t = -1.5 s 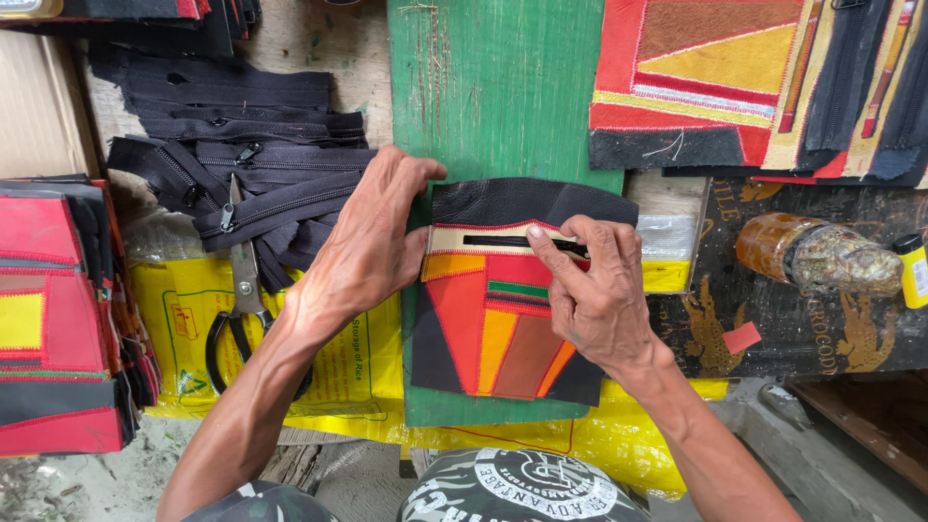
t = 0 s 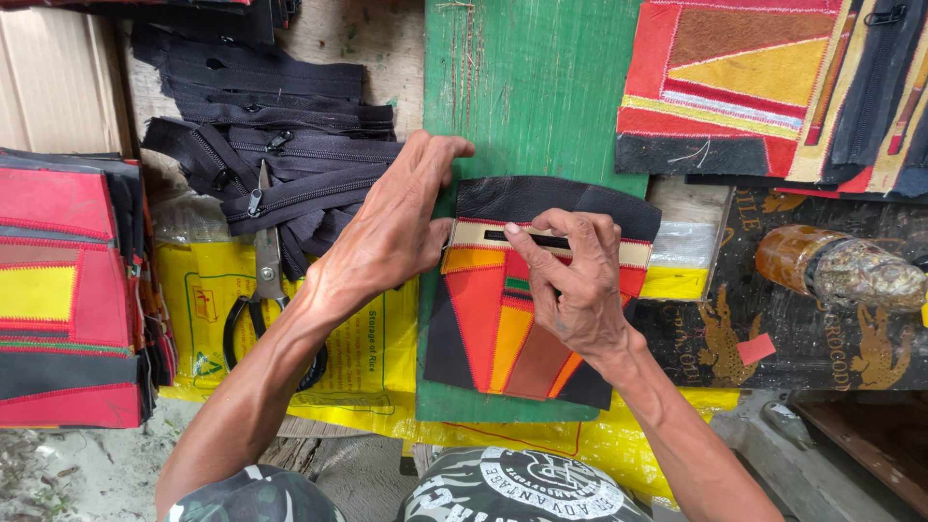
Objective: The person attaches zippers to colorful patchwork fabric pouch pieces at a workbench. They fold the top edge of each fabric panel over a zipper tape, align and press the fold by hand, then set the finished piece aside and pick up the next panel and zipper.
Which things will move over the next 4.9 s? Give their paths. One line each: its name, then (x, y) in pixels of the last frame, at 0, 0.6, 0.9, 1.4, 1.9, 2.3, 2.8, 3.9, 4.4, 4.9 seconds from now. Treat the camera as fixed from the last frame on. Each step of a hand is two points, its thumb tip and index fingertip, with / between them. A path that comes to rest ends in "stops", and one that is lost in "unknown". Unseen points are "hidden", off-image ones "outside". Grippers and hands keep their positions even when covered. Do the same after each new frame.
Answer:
patchwork panel with fan pattern and short green stripe: (534, 297) (530, 297) (530, 298) (536, 299) (535, 299) (535, 298) (538, 298) (611, 296) (549, 185) (544, 179)
left hand: (438, 228)/(466, 148) (438, 228)/(468, 151) (441, 227)/(469, 150) (455, 235)/(481, 206) (503, 242)/(512, 230) (530, 257)/(560, 238) (465, 222)/(458, 178) (431, 322)/(442, 327) (539, 257)/(556, 229) (518, 265)/(563, 229)
right hand: (535, 259)/(508, 230) (507, 249)/(493, 227) (510, 248)/(492, 225) (516, 246)/(496, 223) (569, 253)/(567, 227) (612, 257)/(611, 233) (623, 235)/(656, 190) (728, 374)/(734, 389) (564, 262)/(569, 249) (561, 262)/(565, 250)

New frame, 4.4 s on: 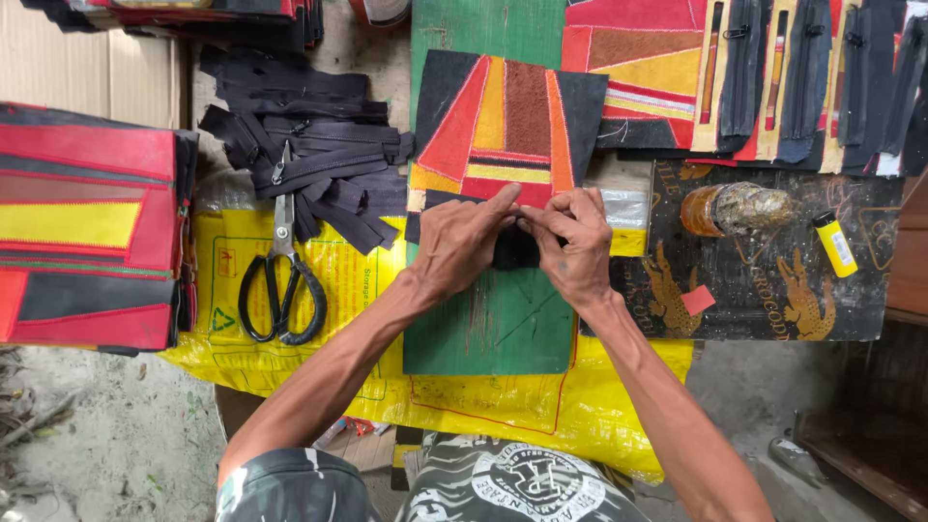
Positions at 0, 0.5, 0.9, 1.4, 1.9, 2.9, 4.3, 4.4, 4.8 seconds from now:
left hand: (505, 220)/(514, 187) (491, 238)/(523, 197) (428, 212)/(439, 192) (435, 223)/(447, 203) (511, 268)/(498, 227) (517, 297)/(505, 260) (463, 275)/(454, 230) stops
right hand: (526, 224)/(528, 209) (525, 227)/(525, 213) (547, 237)/(551, 219) (553, 237)/(555, 218) (546, 243)/(538, 211) (540, 270)/(530, 248) (559, 269)/(556, 218) (571, 258)/(589, 208) (584, 249)/(588, 195)

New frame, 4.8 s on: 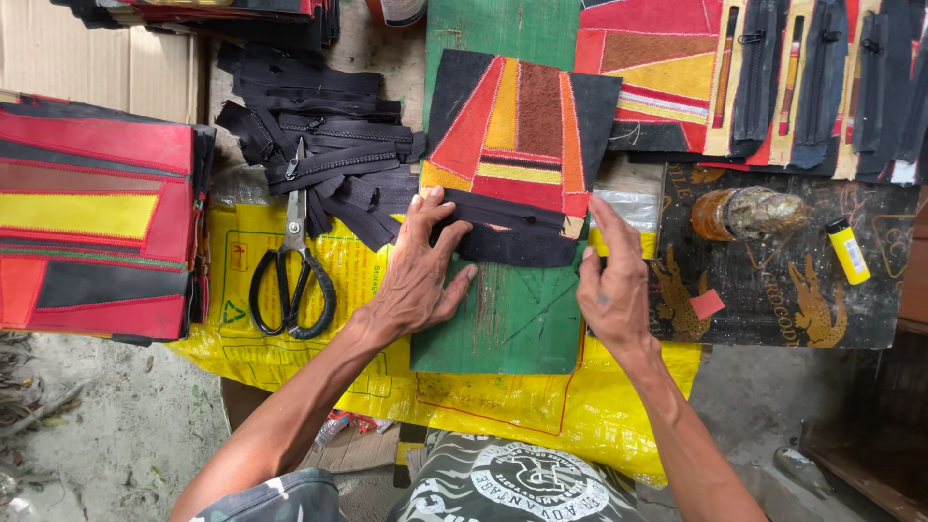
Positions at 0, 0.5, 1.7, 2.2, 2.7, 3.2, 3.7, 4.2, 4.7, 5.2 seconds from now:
patchwork panel with fan pattern and short green stripe: (515, 157) (515, 166) (500, 222) (509, 235) (509, 235) (396, 314) (63, 229) (122, 203) stops
left hand: (472, 270)/(468, 225) (472, 271)/(467, 224) (410, 220)/(405, 199) (417, 206)/(398, 160) (419, 196)/(392, 166) (314, 226)/(285, 204) outside (469, 171)/(465, 101) (617, 156)/(622, 128) (615, 156)/(621, 132)
right hand: (594, 250)/(599, 196) (598, 233)/(613, 177) (608, 198)/(604, 188) (609, 196)/(615, 175) (616, 190)/(622, 170) (623, 219)/(689, 142) (598, 257)/(607, 239) (673, 172)/(680, 160) (766, 21)/(758, 8) (751, 34)/(762, 28)

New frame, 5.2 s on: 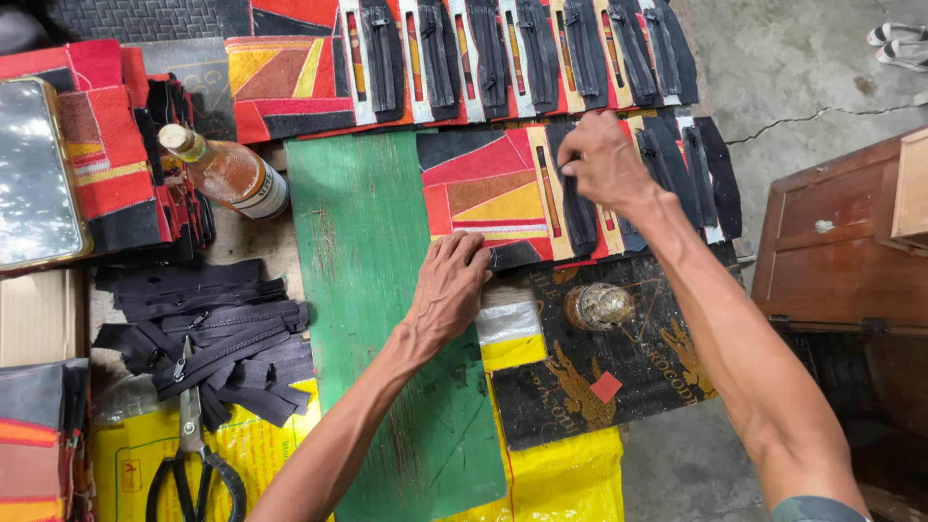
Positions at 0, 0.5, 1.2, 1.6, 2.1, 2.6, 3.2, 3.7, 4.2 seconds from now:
black zipper strip: (577, 203) (554, 235) (450, 306) (400, 328) (411, 351) (412, 352) (411, 355) (391, 360) (392, 360)
left hand: (487, 277)/(486, 256) (468, 280)/(463, 257) (441, 320)/(433, 305) (397, 341)/(387, 326) (412, 350)/(404, 343) (420, 349)/(412, 338) (417, 345)/(406, 338) (359, 333)/(352, 319) (450, 300)/(449, 262)
right hand: (555, 167)/(559, 163) (576, 244)/(581, 234) (466, 315)/(467, 282) (418, 335)/(415, 310) (453, 352)/(448, 323) (454, 344)/(446, 325) (446, 349)/(442, 321) (431, 355)/(425, 328) (506, 320)/(514, 298)

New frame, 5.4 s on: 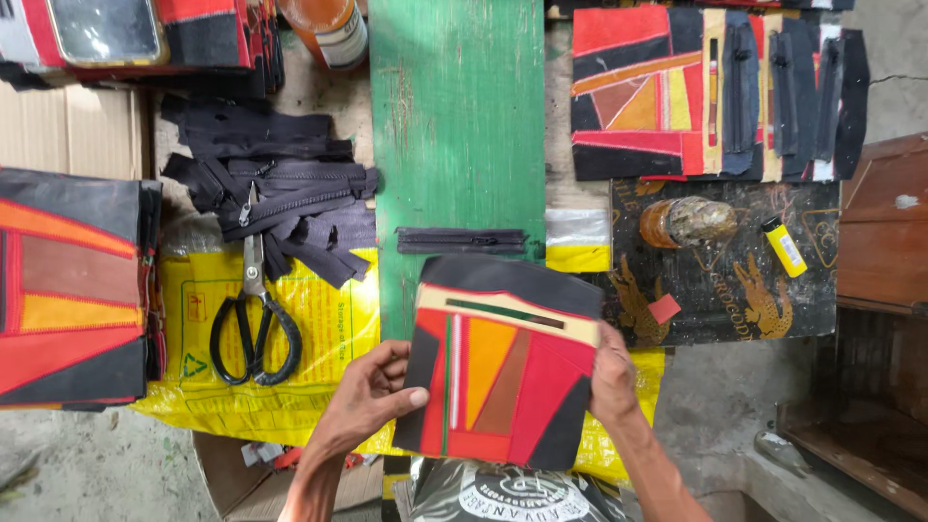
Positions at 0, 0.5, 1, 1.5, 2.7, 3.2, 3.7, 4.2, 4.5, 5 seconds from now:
patchwork panel with yellow triangle and long green and white stripes: (500, 365) (467, 350) (469, 310) (462, 287) stops
left hand: (424, 395)/(426, 361) (430, 351)/(429, 329) (426, 307)/(425, 287) (424, 279)/(422, 257) stops
right hand: (595, 321)/(570, 311) (530, 321)/(528, 298) (542, 275)/(548, 264) (533, 245)/(543, 235) (532, 244)/(542, 228) (529, 244)/(543, 218) (512, 248)/(513, 238) (511, 250)/(512, 237) (515, 250)/(508, 236) (516, 250)/(505, 234)

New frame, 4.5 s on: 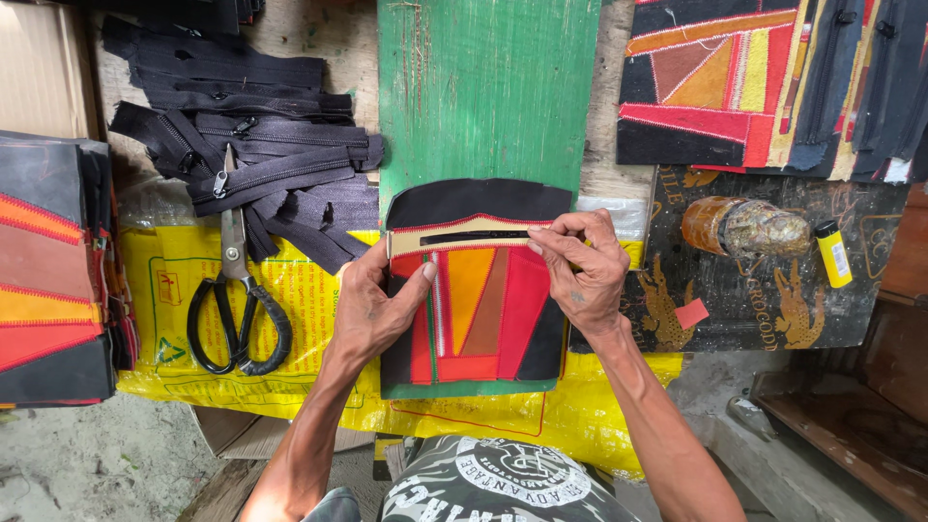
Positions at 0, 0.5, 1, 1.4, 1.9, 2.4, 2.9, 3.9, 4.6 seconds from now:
patchwork panel with yellow triangle and long green and white stripes: (476, 284) (476, 284) (491, 292) (498, 272) (492, 267) stops
black zipper strip: (476, 236) (475, 235) (492, 233) (503, 219) (497, 216) (496, 216) stops
left hand: (432, 266)/(430, 244) (433, 265)/(431, 243) (430, 249)/(455, 249) (432, 235)/(449, 211) (422, 215)/(432, 193) (415, 219)/(425, 200) (408, 206)/(417, 182) (416, 208)/(419, 140) (410, 204)/(419, 134)
right hand: (537, 240)/(532, 226) (539, 240)/(529, 224) (539, 241)/(534, 224) (556, 230)/(551, 211) (543, 232)/(543, 212) (543, 233)/(540, 209) (541, 234)/(531, 209) (529, 236)/(505, 204) (514, 235)/(481, 205)

